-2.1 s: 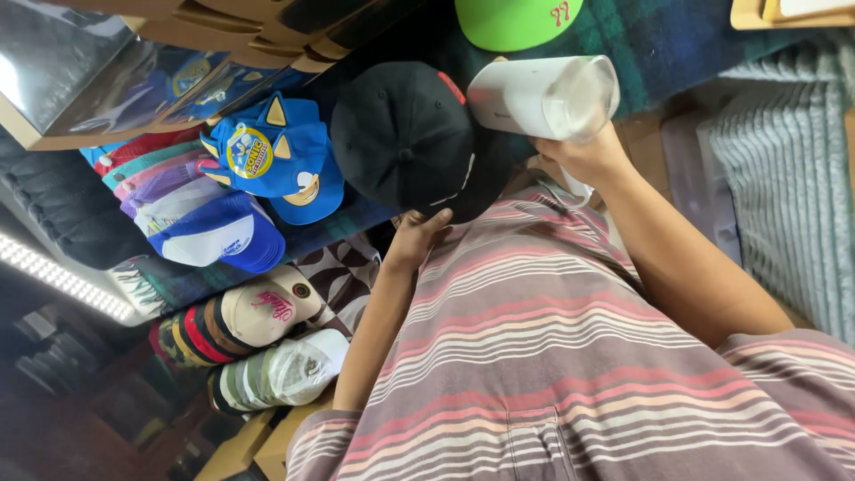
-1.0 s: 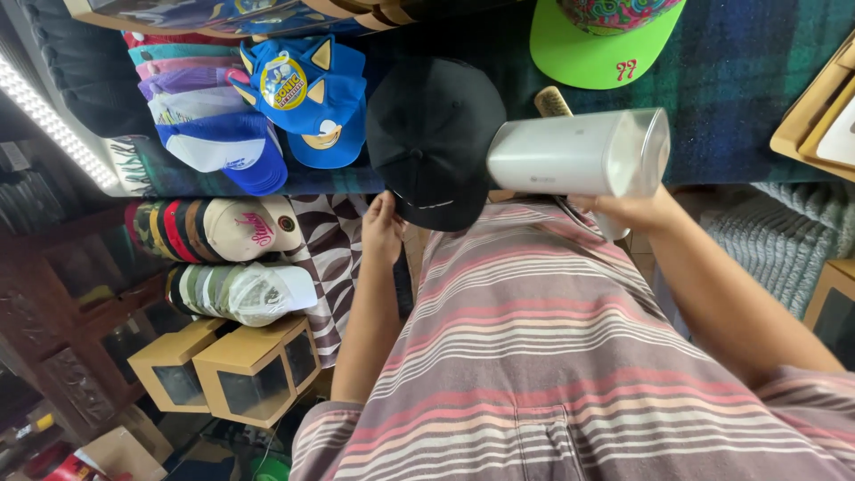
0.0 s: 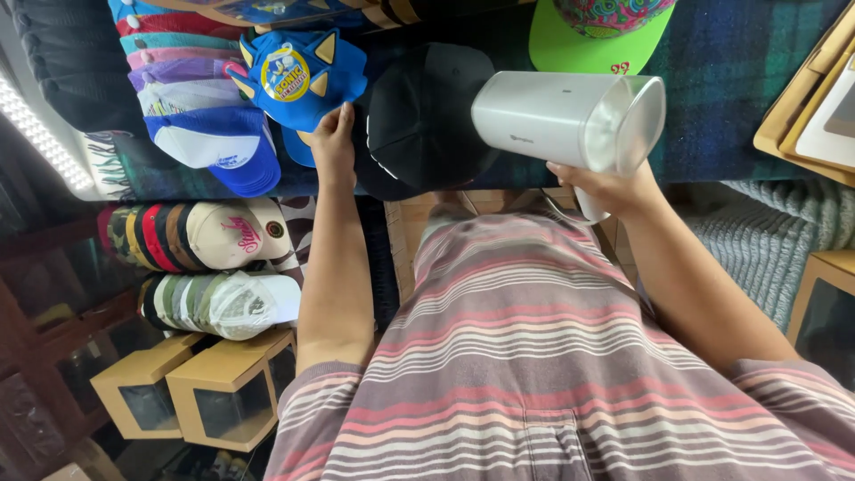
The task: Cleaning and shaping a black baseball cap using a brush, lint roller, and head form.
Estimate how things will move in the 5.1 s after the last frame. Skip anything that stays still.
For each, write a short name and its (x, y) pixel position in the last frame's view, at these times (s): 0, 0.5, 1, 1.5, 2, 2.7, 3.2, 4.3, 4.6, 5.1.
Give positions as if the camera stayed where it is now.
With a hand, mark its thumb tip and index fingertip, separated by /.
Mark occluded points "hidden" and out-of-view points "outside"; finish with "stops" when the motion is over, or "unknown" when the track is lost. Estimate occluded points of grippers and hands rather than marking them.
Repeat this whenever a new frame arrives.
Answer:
black baseball cap: (425, 120) (444, 127) (444, 132) (449, 130) (462, 128) (453, 126) (437, 129) (433, 116) (420, 123) (450, 96)
white handheld garment steamer: (569, 124) (550, 150) (506, 198) (484, 253) (469, 261) (593, 162) (601, 98) (594, 46) (523, 80) (448, 199)
left hand: (349, 102)/(351, 107) (406, 192)/(404, 195) (443, 210)/(442, 217) (440, 205)/(442, 214) (433, 185)/(430, 200) (421, 181)/(416, 193) (384, 161)/(386, 161) (353, 95)/(340, 92) (353, 123)/(351, 112) (398, 190)/(396, 186)
right hand: (548, 164)/(570, 149) (519, 194)/(536, 196) (451, 240)/(464, 245) (443, 263)/(452, 272) (460, 258)/(467, 270) (558, 185)/(561, 203) (577, 143)/(587, 154) (570, 103)/(581, 111) (512, 137)/(529, 91) (450, 227)/(464, 169)

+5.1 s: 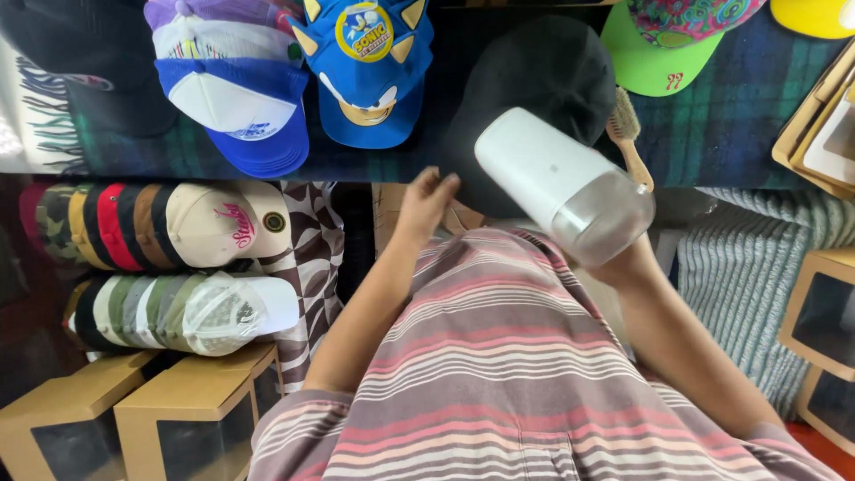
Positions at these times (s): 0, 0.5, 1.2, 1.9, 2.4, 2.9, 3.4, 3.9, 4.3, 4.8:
black baseball cap: (534, 87) (532, 127) (519, 131) (562, 126) (532, 125) (537, 127) (544, 132) (528, 115) (539, 96) (531, 131)
white handheld garment steamer: (564, 184) (527, 246) (495, 223) (483, 167) (604, 231) (596, 235) (612, 229) (632, 195) (621, 170) (627, 67)
left hand: (461, 181)/(455, 177) (486, 207)/(483, 202) (433, 153)/(477, 154) (430, 156)/(474, 155) (485, 172)/(488, 174) (487, 177)/(488, 181) (500, 179)/(491, 192) (495, 180)/(489, 181) (522, 184)/(490, 169) (501, 175)/(475, 155)
right hand: (560, 214)/(590, 153) (523, 286)/(556, 227) (493, 273)/(517, 210) (479, 230)/(518, 168) (543, 264)/(593, 233) (553, 248)/(563, 254) (589, 237)/(582, 243) (584, 210)/(584, 237) (604, 186)/(637, 183) (633, 105)/(671, 72)

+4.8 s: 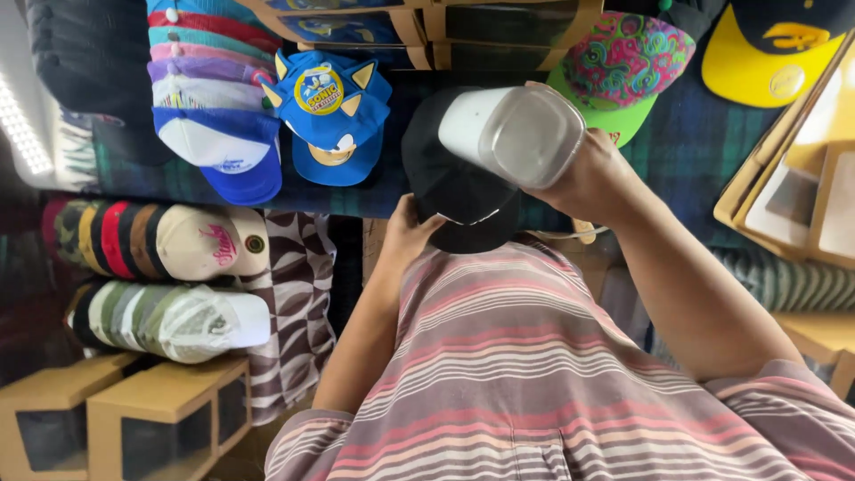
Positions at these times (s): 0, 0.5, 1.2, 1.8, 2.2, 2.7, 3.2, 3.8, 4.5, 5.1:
black baseball cap: (457, 180) (465, 166) (439, 181) (416, 181) (416, 181) (442, 182) (461, 179) (455, 180) (449, 188) (458, 174)
white handheld garment steamer: (512, 134) (562, 116) (535, 139) (381, 148) (543, 240) (510, 284) (550, 241) (533, 257) (526, 270) (498, 280)
left hand: (445, 217)/(426, 197) (401, 144)/(401, 122) (399, 133)/(409, 116) (411, 224)/(415, 202) (406, 233)/(416, 224) (432, 213)/(439, 219) (432, 210)/(436, 218) (428, 213)/(438, 215) (429, 212)/(441, 218) (427, 210)/(439, 211)
right hand: (520, 165)/(549, 140) (539, 160)/(569, 117) (508, 171)/(530, 148) (387, 185)/(406, 120) (497, 246)/(508, 255) (484, 283)/(476, 291) (513, 252)/(513, 254) (500, 267)/(498, 276) (492, 271)/(485, 293) (469, 285)/(498, 286)

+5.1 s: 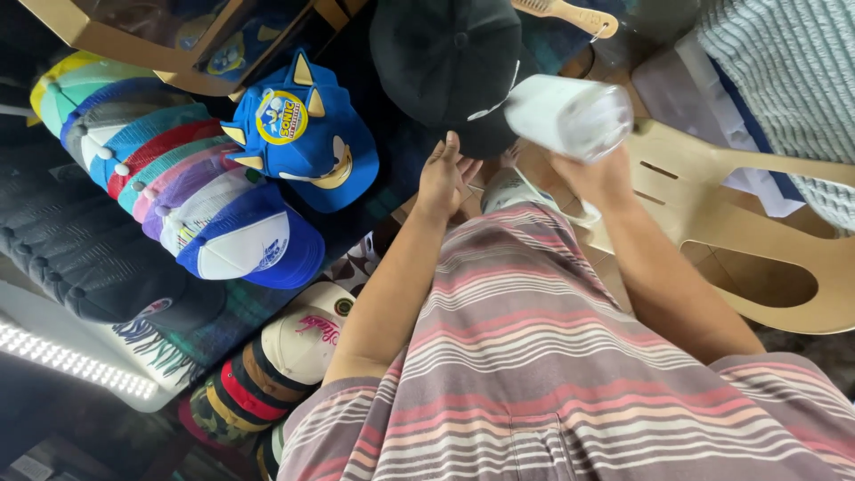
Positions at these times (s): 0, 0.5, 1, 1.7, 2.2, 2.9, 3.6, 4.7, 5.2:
black baseball cap: (449, 67) (455, 51) (448, 75) (452, 69) (454, 67) outside (472, 57) outside outside
white handheld garment steamer: (569, 118) (616, 51) outside outside outside stops
left hand: (450, 129)/(458, 127) (453, 134)/(460, 145) (437, 146)/(434, 143) (408, 138)/(405, 132) (367, 85)/(367, 80) (366, 66)/(334, 45) (392, 124)/(345, 57) outside outside
right hand: (546, 152)/(573, 126) (583, 69)/(593, 98) outside outside (519, 35)/(496, 39) outside (581, 30)/outside outside outside

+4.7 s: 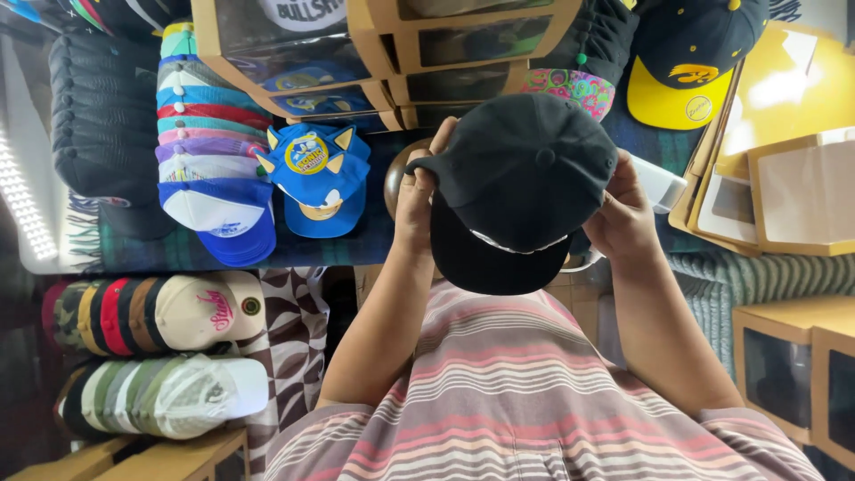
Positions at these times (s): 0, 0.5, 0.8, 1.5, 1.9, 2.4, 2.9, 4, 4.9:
black baseball cap: (518, 191) (541, 192) (510, 190) (467, 188) (451, 213) (446, 234) (434, 237) stops
left hand: (420, 170)/(436, 172) (453, 162)/(469, 165) (409, 147)/(434, 149) (357, 156)/(404, 151) (395, 206)/(402, 182) (401, 235)/(407, 238) (386, 212)/(385, 202) (380, 164)/(398, 152) (376, 165)/(405, 154)
right hand: (596, 193)/(603, 159) (611, 159)/(580, 138) (595, 151)/(546, 137) (525, 157)/(488, 145) (506, 169)/(486, 163) (507, 200)/(507, 190) (474, 187)/(492, 158) (499, 159)/(487, 154) (487, 155)/(475, 153)

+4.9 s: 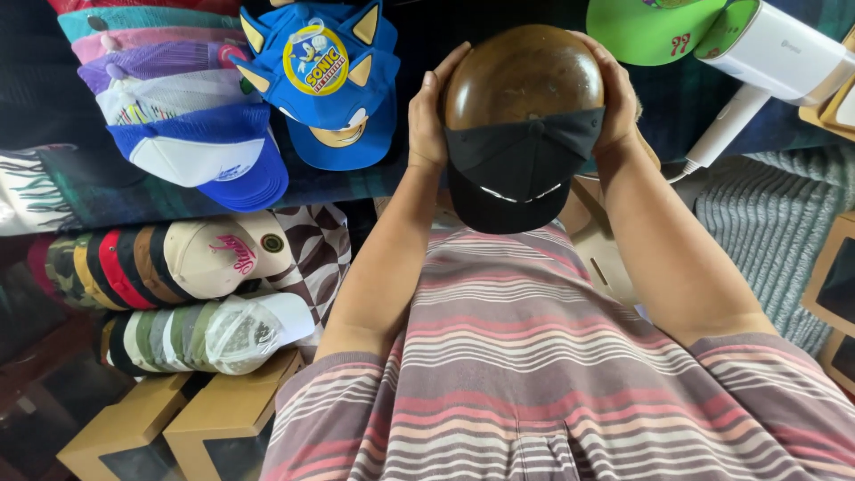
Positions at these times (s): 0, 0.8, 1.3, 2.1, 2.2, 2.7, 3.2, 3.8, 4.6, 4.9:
black baseball cap: (516, 168) (522, 223) (538, 217) (592, 219) (586, 217) (523, 238) (488, 267) (504, 261) (545, 283) (568, 259)
left hand: (429, 78)/(464, 50) (437, 190)/(472, 178) (451, 150)/(486, 148) (500, 140)/(535, 133) (491, 145)/(525, 136) (428, 190)/(459, 183) (398, 196)/(420, 203) (454, 200)/(472, 212) (463, 198)/(492, 197) (479, 193)/(506, 167)
right hand: (599, 49)/(569, 39) (650, 101)/(616, 162) (661, 215)/(653, 187) (713, 202)/(689, 201) (701, 199)/(672, 190) (645, 231)/(612, 200) (613, 297)/(586, 264) (644, 263)/(599, 250) (650, 319)/(647, 267) (675, 256)/(678, 235)

